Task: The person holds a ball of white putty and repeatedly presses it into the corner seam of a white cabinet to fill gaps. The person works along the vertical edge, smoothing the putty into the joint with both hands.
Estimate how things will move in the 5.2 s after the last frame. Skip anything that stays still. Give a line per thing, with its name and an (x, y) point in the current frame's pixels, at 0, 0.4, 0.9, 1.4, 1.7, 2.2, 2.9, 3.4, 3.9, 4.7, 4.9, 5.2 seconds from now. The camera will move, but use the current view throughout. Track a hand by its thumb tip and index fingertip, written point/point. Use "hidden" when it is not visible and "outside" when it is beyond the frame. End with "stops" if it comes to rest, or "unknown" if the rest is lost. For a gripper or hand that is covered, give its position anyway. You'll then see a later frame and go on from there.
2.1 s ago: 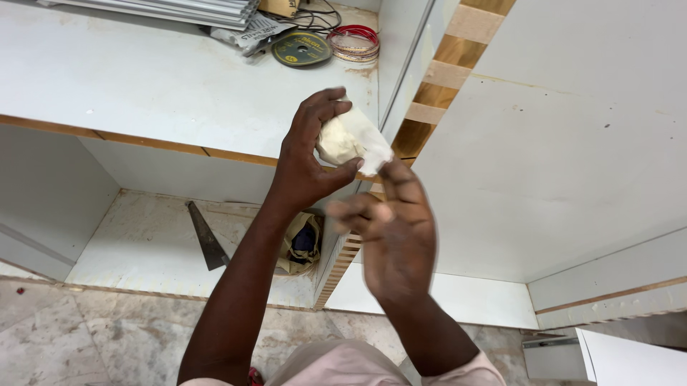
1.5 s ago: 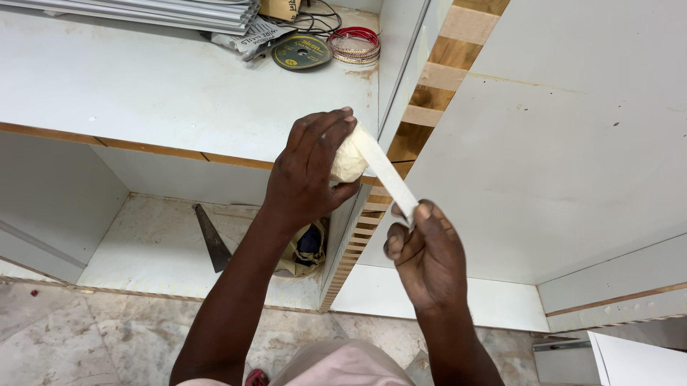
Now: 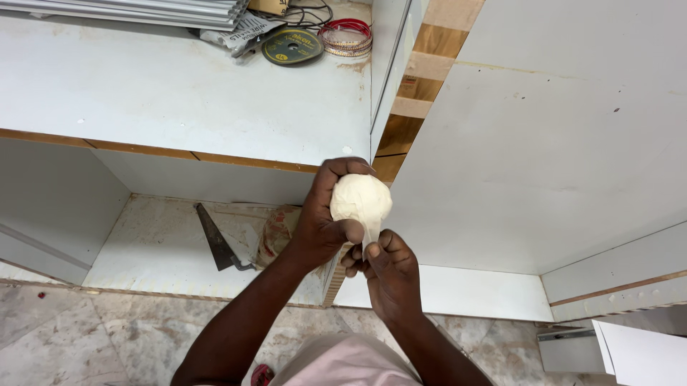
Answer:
cream masking tape ball: (361, 200) (392, 239) (415, 241) (413, 247) (423, 251) (344, 132) (346, 117) (349, 118) (347, 118) (343, 115) (336, 114) (335, 117)
masking tape strip: (411, 107) (411, 107) (411, 107) (411, 107) (411, 107) (411, 107) (411, 107) (411, 107) (411, 107) (404, 100) (402, 99) (386, 98)
left hand: (352, 235)/(362, 171) (356, 221)/(393, 200) (379, 214)/(399, 209) (398, 261)/(422, 228) (420, 260)/(423, 206) (358, 138)/(322, 105) (346, 120)/(326, 93) (349, 121)/(329, 92) (346, 116)/(328, 91) (358, 118)/(338, 83) (351, 122)/(352, 94) (345, 117)/(354, 100)
right hand: (377, 245)/(370, 251) (378, 233)/(391, 211) (433, 242)/(425, 210) (431, 258)/(450, 177) (464, 270)/(486, 182) (428, 91)/(423, 70) (419, 79)/(419, 77) (423, 83)/(423, 74) (433, 95)/(434, 91) (439, 106)/(429, 103) (456, 124)/(445, 121) (423, 126)/(427, 133)

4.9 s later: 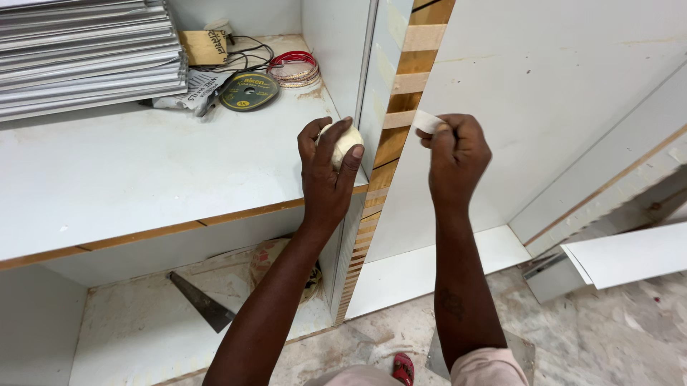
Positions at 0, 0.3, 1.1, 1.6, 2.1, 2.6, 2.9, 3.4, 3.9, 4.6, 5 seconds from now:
cream masking tape ball: (341, 145) (340, 148) (344, 150) (344, 152) (330, 143) (329, 150) (334, 158) (336, 166) (349, 187) (409, 247) (503, 254)
masking tape strip: (404, 119) (396, 122) (391, 123) (390, 126) (337, 136) (285, 142) (333, 168) (349, 184) (354, 208) hidden hidden
left hand: (359, 148)/(350, 124) (351, 145)/(351, 129) (387, 164)/(357, 133) (385, 166)/(356, 135) (322, 137)/(335, 119) (283, 134)/(333, 124) (275, 146)/(341, 126) (323, 155)/(341, 135) (313, 168)/(344, 151) (392, 200)/(421, 215) (472, 230)/(490, 215)
right hand: (444, 127)/(434, 127) (421, 136)/(427, 140) (426, 138)/(426, 145) (439, 140)/(439, 145) (338, 180)/(343, 179) (341, 163)/(337, 160) (400, 188)/(383, 178) (409, 195)/(401, 197) (392, 208)/(392, 212) (414, 278)/(447, 201) (474, 285)/(524, 238)

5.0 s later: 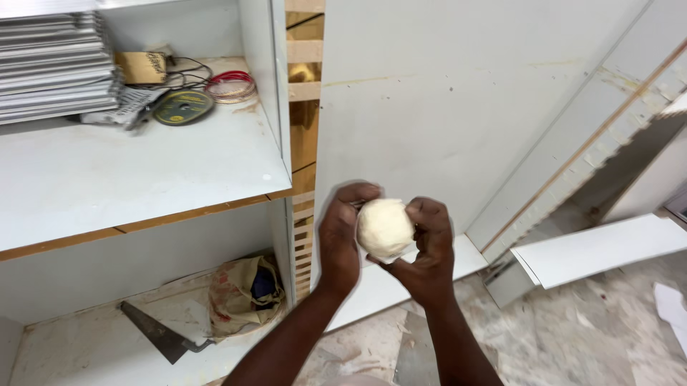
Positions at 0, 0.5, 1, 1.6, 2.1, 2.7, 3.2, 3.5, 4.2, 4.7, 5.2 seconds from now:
cream masking tape ball: (384, 227) (361, 246) (240, 158) (238, 74) (244, 90) (233, 137) (280, 172) (296, 191) (298, 216) (308, 198) (328, 195)
masking tape strip: (304, 91) (304, 91) (304, 91) (304, 91) (304, 91) (281, 84) (310, 111) (331, 86) (344, 73) (368, 126) (370, 197)
left hand: (345, 204)/(369, 193) (376, 243)/(366, 225) (262, 147)/(256, 128) (261, 61)/(258, 57) (260, 72)/(258, 72) (252, 107)/(252, 115) (295, 137)/(295, 135) (286, 151)/(293, 147) (296, 221)/(293, 192) (287, 197)/(306, 167) (308, 179)/(335, 169)
right hand: (368, 261)/(404, 212) (392, 236)/(379, 228) (333, 198)/(328, 190) (312, 224)/(311, 220) (317, 218)/(317, 213) (293, 151)/(313, 132) (305, 95)/(320, 102) (345, 87)/(336, 89) (359, 69)/(344, 66) (396, 126)/(378, 124) (372, 202)/(359, 200)

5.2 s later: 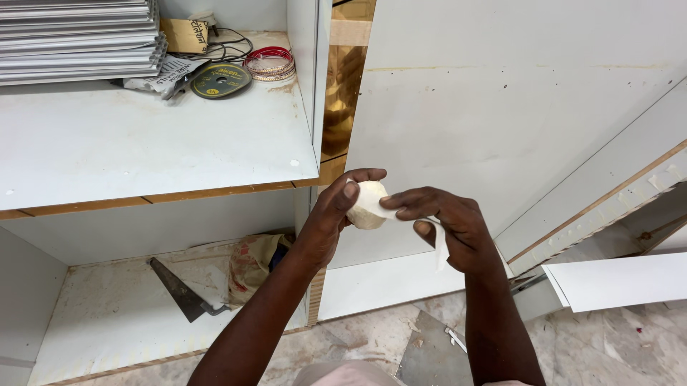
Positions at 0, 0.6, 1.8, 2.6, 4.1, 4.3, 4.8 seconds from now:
cream masking tape ball: (367, 204) (359, 195) (360, 205) (363, 225) (367, 225) (380, 209) (376, 162)
masking tape strip: (413, 214) (389, 216) (374, 220) hidden hidden hidden hidden
left hand: (349, 186)/(377, 175) (345, 172)/(367, 166) (340, 172)/(364, 176) (327, 175)/(347, 179) (382, 227)/(382, 201) (365, 201)/(373, 165) (362, 131)/(378, 135)
right hand: (415, 221)/(401, 217) (407, 226)/(393, 220) (392, 218)/(388, 214) (366, 259)/(383, 202) (403, 183)/(361, 163) (378, 216)/(397, 178) (394, 97)/(379, 78)

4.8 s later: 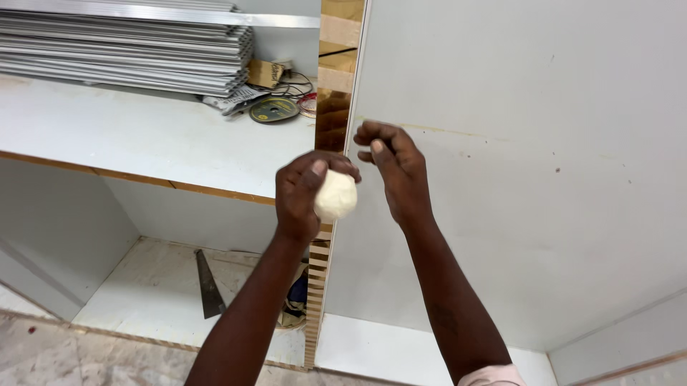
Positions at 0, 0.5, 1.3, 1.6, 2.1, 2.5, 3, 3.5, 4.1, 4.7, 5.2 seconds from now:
cream masking tape ball: (333, 195) (338, 180) (336, 183) (335, 182) (330, 183) (328, 183) (294, 176) (256, 190) (249, 197) (240, 195) (246, 196)
masking tape strip: (335, 80) (335, 80) (335, 80) (329, 84) (328, 86) (327, 87) (324, 87) (269, 88) (135, 161) (250, 186) (257, 188)
left hand: (320, 164)/(344, 172) (314, 147)/(343, 156) (315, 150)/(344, 161) (315, 150)/(343, 160) (312, 148)/(341, 160) (311, 147)/(341, 160) (251, 138)/(292, 147) (209, 160)/(249, 161) (181, 171)/(237, 160) (180, 167)/(232, 167) (219, 166)/(233, 168)
right hand: (375, 143)/(367, 124) (353, 88)/(350, 84) (359, 87)/(354, 79) (355, 77)/(352, 82) (370, 76)/(360, 78) (360, 82)/(354, 84) (379, 107)/(376, 115) (260, 128)/(264, 105) (238, 151)/(228, 143) (314, 182)/(303, 173) (297, 188)/(311, 178)

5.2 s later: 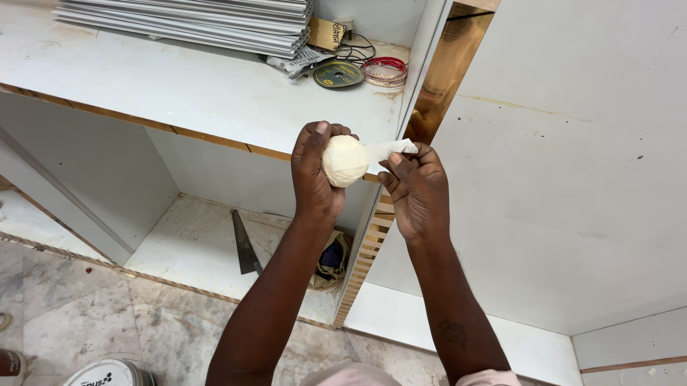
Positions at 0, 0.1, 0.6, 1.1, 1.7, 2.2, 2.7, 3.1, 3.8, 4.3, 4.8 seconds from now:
cream masking tape ball: (345, 161) (346, 162) (349, 171) (381, 169) (402, 173) (393, 186) (419, 196) (427, 190) (388, 224) (388, 204) (406, 202)
masking tape strip: (372, 153) (372, 154) (353, 176) (376, 179) (397, 177) hidden hidden hidden hidden hidden hidden
left hand: (324, 127)/(332, 130) (328, 129)/(332, 130) (331, 142)/(332, 140) (350, 121)/(368, 133) (366, 161)/(380, 147) (366, 137)/(378, 137) (412, 154)/(409, 155) (386, 199)/(390, 172) (391, 228)/(378, 193) (399, 197)/(377, 169) (409, 194)/(396, 165)
right hand: (397, 156)/(406, 147) (394, 155)/(405, 147) (385, 161)/(379, 156) (422, 173)/(408, 157) (438, 190)/(425, 163) (436, 191)/(410, 160) (439, 173)/(421, 161) (453, 162)/(436, 159) (423, 225)/(416, 199) (412, 202)/(406, 176) (432, 195)/(407, 180)

